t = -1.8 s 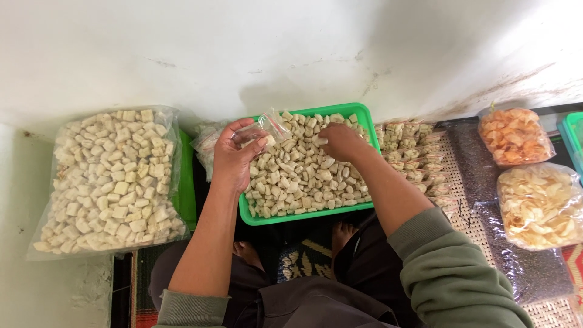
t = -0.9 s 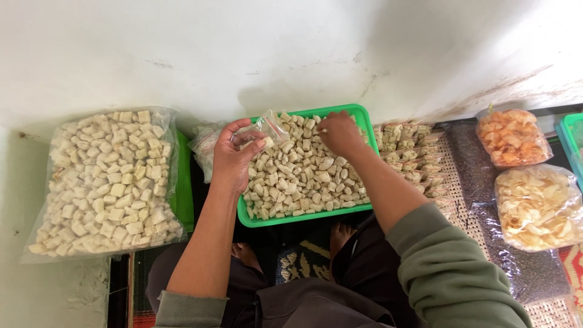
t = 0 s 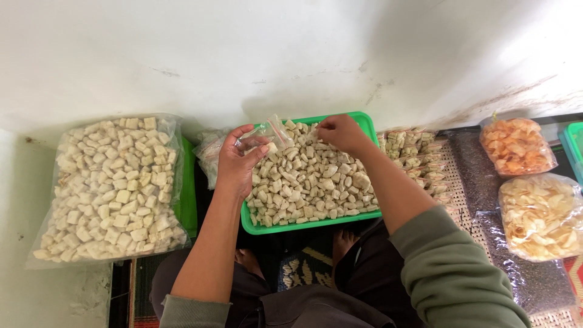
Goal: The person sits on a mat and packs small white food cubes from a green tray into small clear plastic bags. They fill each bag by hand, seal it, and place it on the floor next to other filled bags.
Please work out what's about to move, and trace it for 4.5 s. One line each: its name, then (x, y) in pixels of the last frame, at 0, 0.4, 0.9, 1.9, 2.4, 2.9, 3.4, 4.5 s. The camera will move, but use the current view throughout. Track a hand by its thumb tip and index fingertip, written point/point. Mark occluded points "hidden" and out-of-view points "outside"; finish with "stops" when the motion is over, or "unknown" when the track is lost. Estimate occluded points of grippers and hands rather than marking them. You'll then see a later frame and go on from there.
small clear zip bag: (268, 138) (285, 144) (286, 148) (286, 151) (286, 155) stops
small white food cube: (316, 132) (309, 141) (305, 147) (292, 149) (282, 152) (278, 153) (276, 150) (269, 151)
left hand: (268, 149)/(250, 127) (285, 156)/(268, 132) (288, 159)/(273, 133) (290, 159)/(277, 140) (290, 159)/(277, 138) (288, 162)/(278, 139) (276, 156)/(273, 138) (275, 153)/(273, 141)
right hand: (318, 134)/(316, 131) (315, 142)/(314, 136) (310, 148)/(311, 142) (298, 149)/(300, 143) (304, 154)/(298, 151) (310, 155)/(297, 162) (308, 153)/(288, 150) (309, 158)/(283, 152)

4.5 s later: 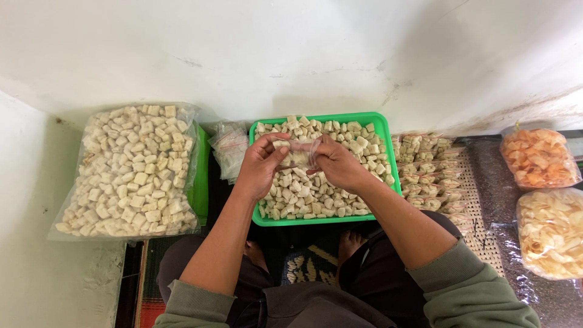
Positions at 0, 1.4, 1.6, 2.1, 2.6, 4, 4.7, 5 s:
small clear zip bag: (295, 153) (281, 135) (282, 134) (293, 146) (292, 148) (293, 156) stops
small white food cube: hidden hidden (322, 136) (315, 144) (306, 142) (299, 149) hidden hidden
left hand: (287, 147)/(286, 135) (262, 131)/(260, 120) (264, 133)/(262, 121) (280, 141)/(282, 131) (280, 141)/(283, 134) (288, 148)/(284, 143) (291, 148)/(287, 137) (288, 150)/(283, 137)
right hand: (320, 154)/(295, 146) (322, 152)/(319, 144) (328, 138)/(322, 127) (319, 152)/(322, 138) (309, 151)/(312, 136) (313, 156)/(308, 161) (309, 150)/(305, 145) (315, 151)/(304, 155)

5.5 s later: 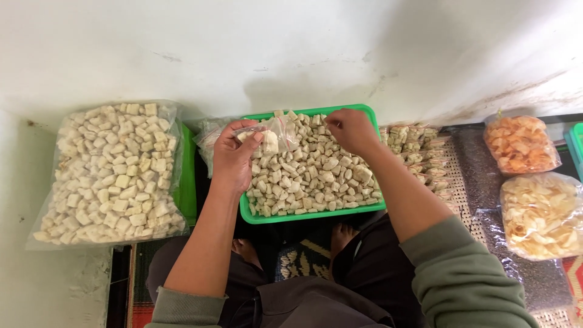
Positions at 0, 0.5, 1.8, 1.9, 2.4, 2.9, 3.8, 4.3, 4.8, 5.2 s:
small clear zip bag: (271, 137) (264, 131) (252, 127) (252, 127) (254, 125) (253, 127) (261, 130) stops
small white food cube: hidden hidden hidden hidden hidden hidden hidden hidden (306, 158) (306, 134)
left hand: (260, 136)/(253, 124) (255, 127)/(247, 117) (232, 123)/(230, 120) (232, 123)/(230, 120) (234, 120)/(231, 116) (234, 123)/(232, 118) (243, 125)/(240, 121) stops
right hand: (331, 128)/(326, 123) (297, 142)/(296, 140) (304, 136)/(300, 135) (304, 130)/(300, 129) (283, 188)/(271, 168) (302, 161)/(292, 156) (319, 146)/(316, 137) (302, 169)/(303, 162) (309, 163)/(305, 156) (314, 140)/(313, 132)

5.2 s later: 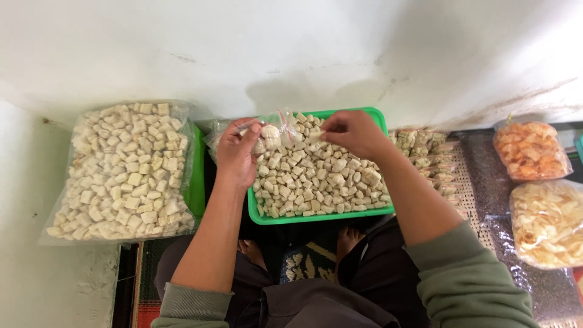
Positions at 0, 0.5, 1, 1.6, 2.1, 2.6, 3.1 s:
small clear zip bag: (275, 132) (288, 139) (292, 147) (290, 151) (290, 153) (290, 155) (291, 158)
small white food cube: (316, 136) (315, 130) (304, 139) (298, 142) (297, 148) stops
left hand: (256, 124)/(254, 121) (272, 134)/(270, 131) (279, 137)/(279, 132) (291, 146)/(285, 135) (290, 150)/(283, 129) (291, 151)/(284, 129) (292, 155)/(286, 133)
right hand: (324, 141)/(324, 133) (322, 136)/(324, 124) (308, 146)/(309, 139) (305, 147)/(307, 146) (306, 154)/(308, 157) stops

